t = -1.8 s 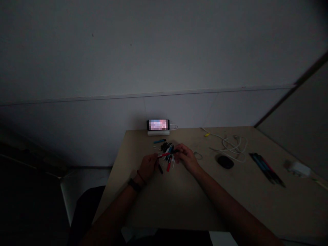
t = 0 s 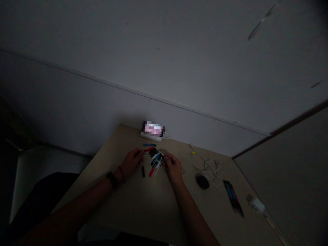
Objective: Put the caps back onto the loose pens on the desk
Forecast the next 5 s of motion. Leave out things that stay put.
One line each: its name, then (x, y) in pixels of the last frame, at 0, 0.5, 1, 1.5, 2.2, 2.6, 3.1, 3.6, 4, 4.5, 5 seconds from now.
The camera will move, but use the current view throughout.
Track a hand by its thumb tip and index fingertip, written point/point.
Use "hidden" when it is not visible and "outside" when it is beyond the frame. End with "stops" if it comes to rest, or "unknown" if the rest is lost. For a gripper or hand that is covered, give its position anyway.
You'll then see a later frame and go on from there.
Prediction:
red pen: (147, 150) (148, 151) (149, 151) (149, 151) (149, 151) (148, 152) (146, 150) (136, 147) (137, 152) (140, 157) (135, 152)
white pen refill: (160, 152) (162, 153) (160, 154) (159, 153) (159, 154) (159, 155) (162, 154) (158, 155) (155, 158) (152, 162) (150, 155)
left hand: (146, 152)/(145, 156) (146, 153)/(146, 155) (146, 153)/(147, 155) (146, 154)/(146, 155) (147, 154)/(146, 156) (147, 155)/(146, 156) (145, 151)/(146, 156) (143, 150)/(141, 152) (144, 154)/(142, 155) (148, 160)/(146, 162) (142, 151)/(140, 155)
right hand: (165, 157)/(163, 157) (162, 158)/(163, 159) (160, 158)/(162, 160) (160, 159)/(161, 160) (160, 159)/(161, 161) (160, 159)/(160, 161) (162, 158)/(160, 158) (160, 159)/(158, 158) (158, 161)/(156, 160) (154, 164)/(152, 163) (159, 160)/(158, 159)

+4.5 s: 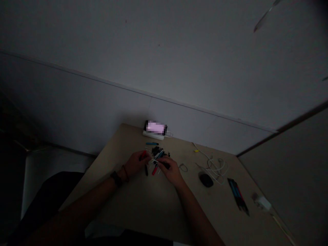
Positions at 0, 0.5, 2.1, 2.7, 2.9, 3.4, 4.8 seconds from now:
red pen: (143, 156) (138, 151) stops
white pen refill: (155, 161) (152, 154) stops
left hand: (151, 159)/(149, 161) (145, 150)/(143, 154) stops
right hand: (157, 163)/(155, 162) (162, 159)/(161, 158) (167, 156)/(163, 160) (166, 158)/(162, 158) (165, 158)/(162, 159) (164, 159)/(161, 159) (165, 161)/(161, 160)

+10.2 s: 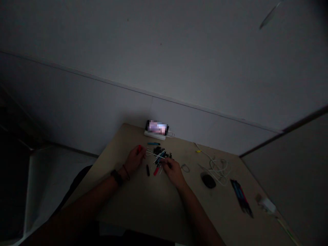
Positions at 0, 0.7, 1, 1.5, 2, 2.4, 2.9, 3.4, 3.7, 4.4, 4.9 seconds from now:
right hand: (164, 164)/(159, 162) (163, 164)/(158, 163) (162, 164)/(158, 163) (163, 164)/(158, 163) (162, 165)/(158, 163) (162, 165)/(157, 164) (162, 165)/(157, 164) (162, 166)/(157, 165) (169, 156)/(163, 158) (174, 157)/(176, 152) (173, 154)/(172, 152)

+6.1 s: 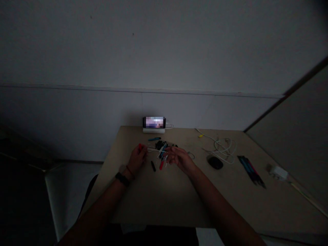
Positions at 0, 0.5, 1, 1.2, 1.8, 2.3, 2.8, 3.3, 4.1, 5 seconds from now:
red pen: (140, 148) (141, 149) (141, 148) (142, 148) (141, 148) (142, 148) (153, 155) (158, 159) (156, 155) (155, 154)
white pen refill: (157, 150) (157, 151) (158, 150) (158, 151) (163, 145) (158, 147) stops
left hand: (148, 147)/(146, 151) (149, 147)/(147, 151) (149, 147)/(147, 151) (149, 147)/(148, 151) (148, 147)/(147, 149) (145, 148)/(148, 148) (157, 158)/(160, 151) (161, 165)/(164, 154) (154, 154)/(155, 150) (152, 153)/(151, 150)
right hand: (171, 149)/(165, 151) (172, 149)/(165, 152) (172, 149)/(166, 151) (173, 149)/(166, 151) (173, 147)/(168, 149) (167, 152)/(163, 153) (162, 158)/(161, 157) (160, 161)/(159, 161) (165, 154)/(163, 154) (162, 157)/(161, 157)

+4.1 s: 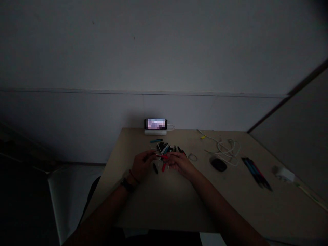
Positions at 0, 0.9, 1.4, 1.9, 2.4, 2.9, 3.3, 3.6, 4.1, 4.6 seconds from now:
red pen cap: (186, 157) (186, 157) (186, 157) (186, 157) hidden hidden hidden hidden (172, 152) (168, 155)
left hand: (156, 155)/(157, 152) (154, 155)/(153, 152) (152, 153)/(149, 151) (152, 153)/(151, 150) (151, 152)/(150, 149) (152, 152)/(151, 150) stops
right hand: (167, 156)/(165, 156) (164, 159)/(163, 159) (164, 159)/(163, 159) (164, 159)/(163, 158) (170, 156)/(169, 152) (175, 150)/(173, 144) (171, 153)/(167, 144) (170, 153)/(166, 146) (170, 152)/(167, 151) (167, 154)/(166, 155)

